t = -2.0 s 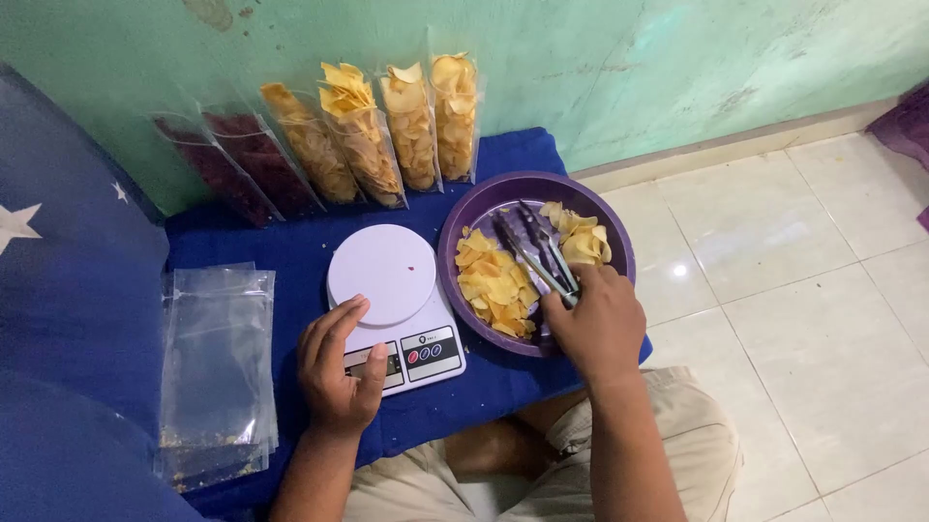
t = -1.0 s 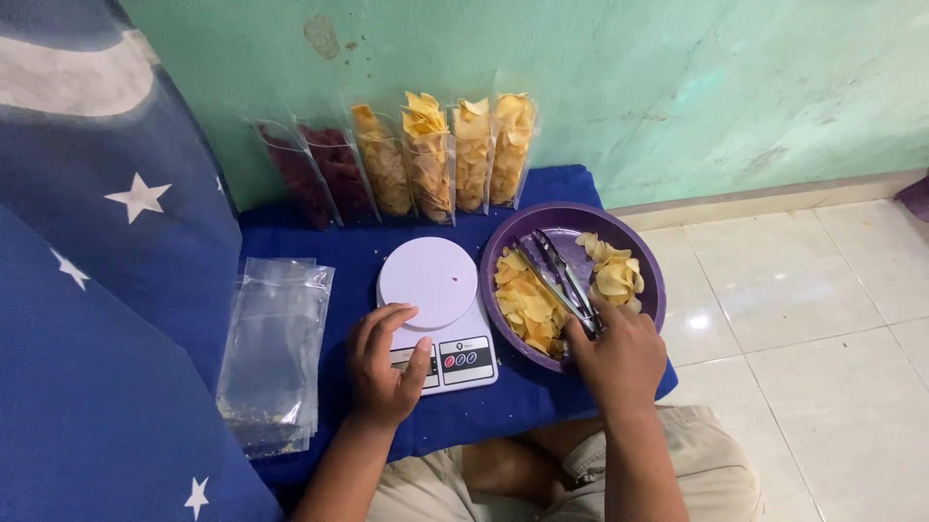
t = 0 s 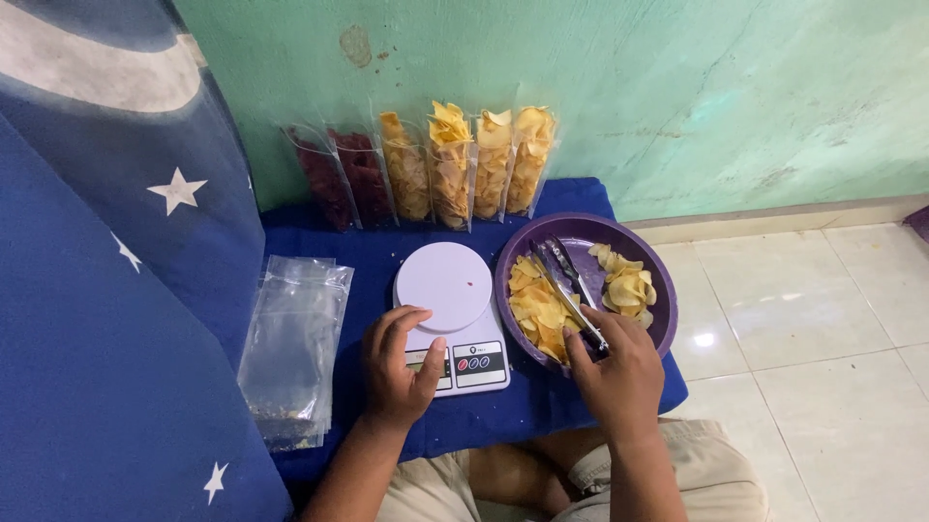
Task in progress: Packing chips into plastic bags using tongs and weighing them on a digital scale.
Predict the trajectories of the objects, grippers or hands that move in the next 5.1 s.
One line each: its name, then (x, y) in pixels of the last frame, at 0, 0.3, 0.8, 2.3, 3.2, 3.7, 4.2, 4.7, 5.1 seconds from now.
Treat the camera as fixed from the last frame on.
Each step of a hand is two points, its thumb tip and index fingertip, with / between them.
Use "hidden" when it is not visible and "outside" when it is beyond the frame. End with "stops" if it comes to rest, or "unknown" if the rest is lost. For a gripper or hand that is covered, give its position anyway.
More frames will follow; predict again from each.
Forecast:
metal tongs: (569, 293) (566, 292) (566, 292) (566, 292) (566, 292) (573, 296) (577, 298) (578, 297) (621, 283)
clear bag heaped with yellow chips: (451, 167) (451, 167) (451, 167) (451, 166) (432, 243) (440, 258) (437, 263) (437, 263) (444, 258)
left hand: (439, 341)/(426, 312) (436, 337)/(427, 311) (426, 329)/(405, 297) (448, 266)/(415, 217) (447, 273)/(407, 214) (453, 283)/(433, 246) (457, 294)/(428, 256) (464, 292)/(435, 263) (465, 291)/(434, 257)
right hand: (572, 335)/(588, 310) (546, 318)/(555, 298) (499, 245)/(504, 222) (473, 176)/(474, 170) (468, 248)/(469, 242) (503, 261)/(506, 239) (590, 344)/(607, 318) (584, 336)/(601, 313) (613, 310)/(644, 289)

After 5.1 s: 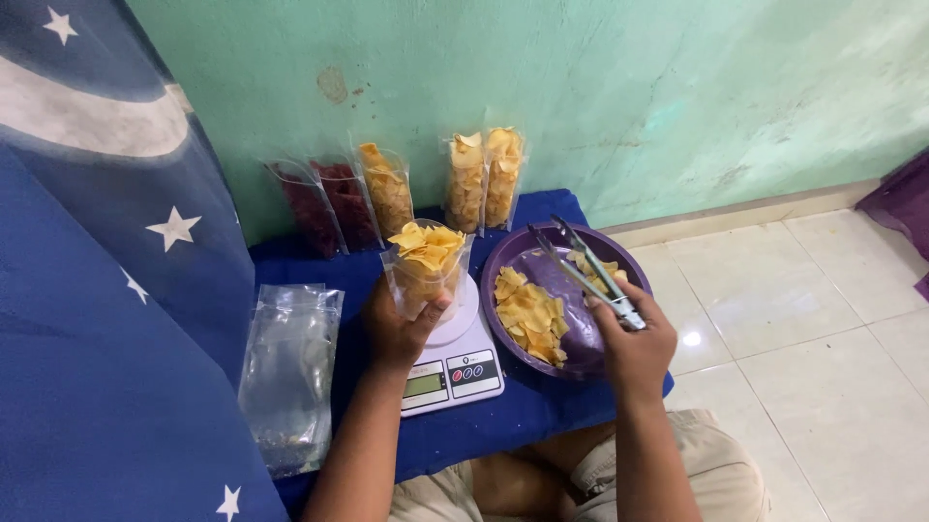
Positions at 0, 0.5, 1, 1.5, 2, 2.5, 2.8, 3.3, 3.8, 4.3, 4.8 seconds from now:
metal tongs: (592, 276) (593, 301) (601, 299) (585, 305) (588, 303) (592, 300) (613, 302) (607, 313) (572, 323) (561, 331) (583, 320)
stack of empty clear plastic bags: (290, 377) (290, 377) (290, 377) (290, 377) (290, 377) (290, 377) (290, 377) (288, 369) (291, 373) (293, 374) (304, 405)
left hand: (451, 299)/(419, 271) (449, 297)/(418, 272) (408, 310)/(400, 256) (385, 312)/(402, 256) (348, 263)/(358, 251) (387, 264)/(383, 251) (342, 302)/(313, 274) (313, 321)/(299, 281) (308, 350)/(241, 328) (323, 350)/(229, 325) (336, 384)/(232, 379)
right hand: (590, 303)/(615, 281) (619, 295)/(618, 275) (585, 311)/(616, 271) (623, 299)/(618, 284) (620, 296)/(622, 280) (619, 293)/(625, 278) (617, 292)/(644, 282) (590, 304)/(630, 300) (552, 330)/(571, 315) (535, 376)/(561, 316) (481, 407)/(477, 340)

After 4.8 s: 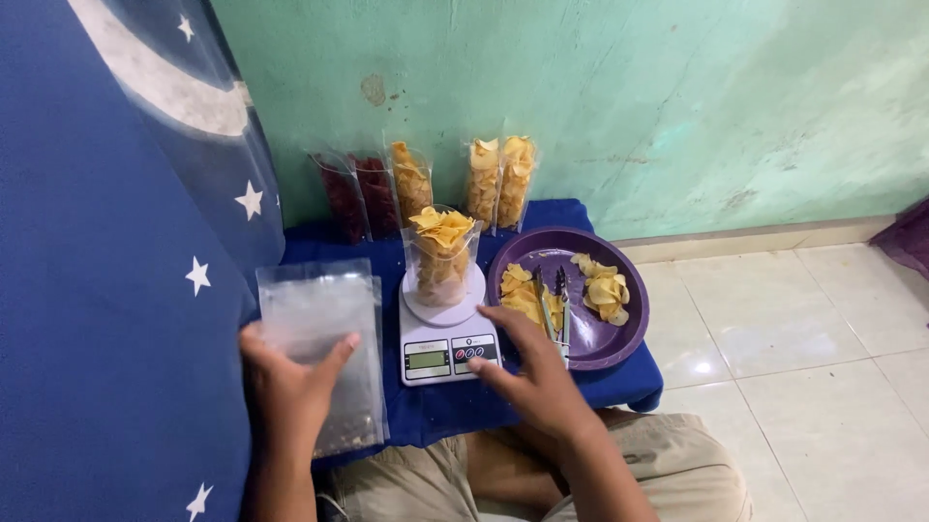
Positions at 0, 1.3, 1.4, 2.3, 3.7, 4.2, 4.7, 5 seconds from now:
stack of empty clear plastic bags: (324, 358) (491, 323) (488, 321) (502, 338) (532, 347) (524, 328) (523, 335) (523, 338)
left hand: (353, 342)/(265, 328) (494, 347)/(466, 321) (492, 353)/(469, 323) (489, 348)/(471, 309) (499, 363)/(418, 286) (478, 347)/(469, 320) (467, 337)/(450, 315) (479, 352)/(488, 338)
right hand: (476, 368)/(478, 312) (482, 371)/(486, 300) (487, 364)/(497, 295) (525, 359)/(519, 339) (537, 363)/(543, 333) (519, 366)/(541, 283) (512, 354)/(515, 317) (525, 344)/(525, 313)

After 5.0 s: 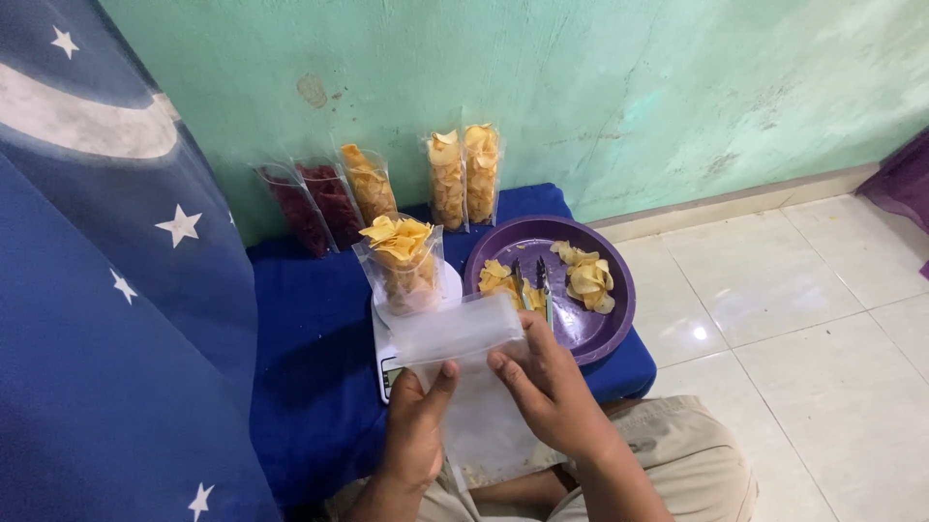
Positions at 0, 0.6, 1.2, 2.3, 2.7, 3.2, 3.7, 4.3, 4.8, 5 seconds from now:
stack of empty clear plastic bags: (469, 384) (426, 358) (412, 332) (413, 334) (416, 335) (416, 332) (449, 354) (466, 396) (481, 356) (448, 357)
left hand: (450, 369)/(462, 350) (395, 361)/(397, 335) (365, 350)/(367, 322) (386, 369)/(382, 326) (393, 378)/(383, 326) (385, 357)/(369, 317) (441, 373)/(426, 338) (422, 362)/(414, 353) (454, 387)/(459, 342) (437, 394)/(424, 345)
right hand: (495, 360)/(493, 325) (491, 396)/(481, 351) (505, 378)/(531, 304) (505, 374)/(530, 301) (502, 366)/(539, 301) (493, 381)/(509, 342) (500, 368)/(504, 353) (496, 387)/(505, 379) (517, 347)/(512, 330) (481, 357)/(473, 335)

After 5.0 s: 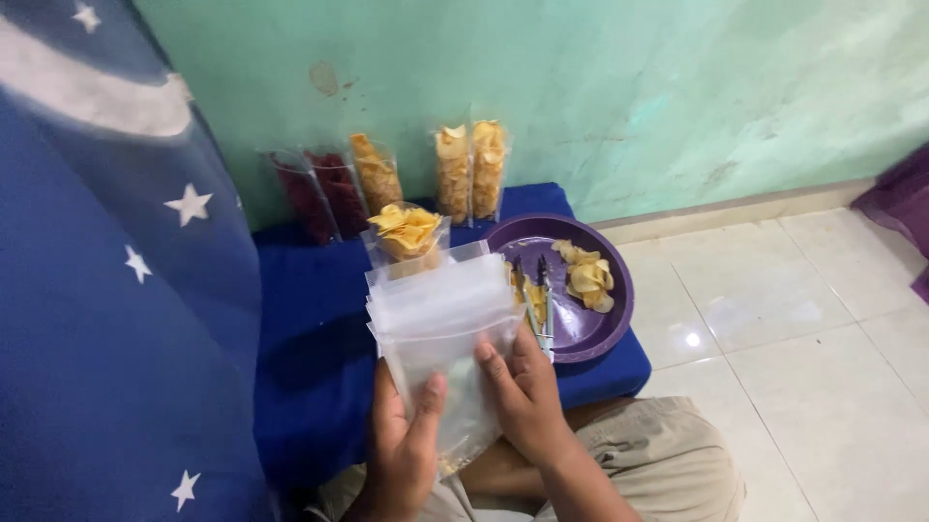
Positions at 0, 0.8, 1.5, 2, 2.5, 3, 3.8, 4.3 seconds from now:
stack of empty clear plastic bags: (450, 351) (300, 352) (274, 341) stops
left hand: (439, 386)/(427, 339) (284, 360)/(262, 359) (263, 355)/(229, 338) (250, 360)/(222, 333) (265, 354)/(214, 321) (408, 305)/(362, 264) (423, 309)/(396, 279) (417, 309)/(352, 269)
right hand: (482, 351)/(475, 330) (340, 374)/(353, 309) (305, 383)/(309, 310) (292, 386)/(313, 313) (326, 406)/(304, 339) (430, 341)/(460, 278) (436, 348)/(465, 274) (434, 352)/(465, 274)

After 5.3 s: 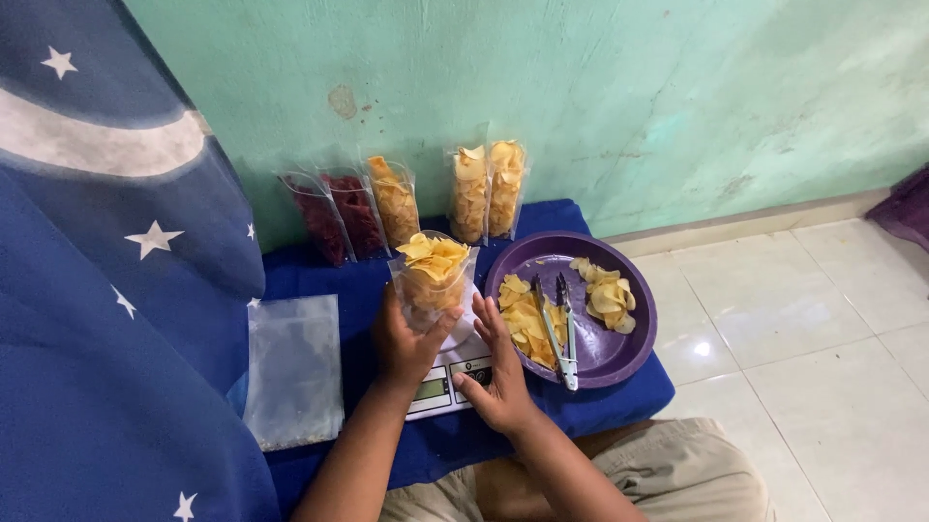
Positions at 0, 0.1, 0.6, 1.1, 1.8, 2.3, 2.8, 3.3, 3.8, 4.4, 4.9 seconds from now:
metal tongs: (559, 329) (559, 329) (559, 329) (559, 329) (555, 312) (563, 297) (601, 307) (581, 304) (601, 289) (583, 360) (537, 374)
left hand: (458, 312)/(419, 277) (457, 311)/(416, 275) (453, 312)/(413, 274) (454, 297)/(415, 261) (450, 307)/(414, 274) (450, 307)/(408, 280) (439, 301)/(396, 275) (445, 305)/(409, 273) (380, 292)/(379, 257) (373, 273)/(355, 265) (373, 267)/(363, 259)
right hand: (453, 377)/(486, 299) (454, 376)/(485, 298) (453, 377)/(482, 301) (451, 360)/(478, 287) (541, 337)/(578, 298) (563, 328)/(584, 299) (633, 303)/(631, 288) (639, 295)/(611, 300) (657, 305)/(617, 285) (561, 345)/(563, 340) (506, 361)/(509, 362)

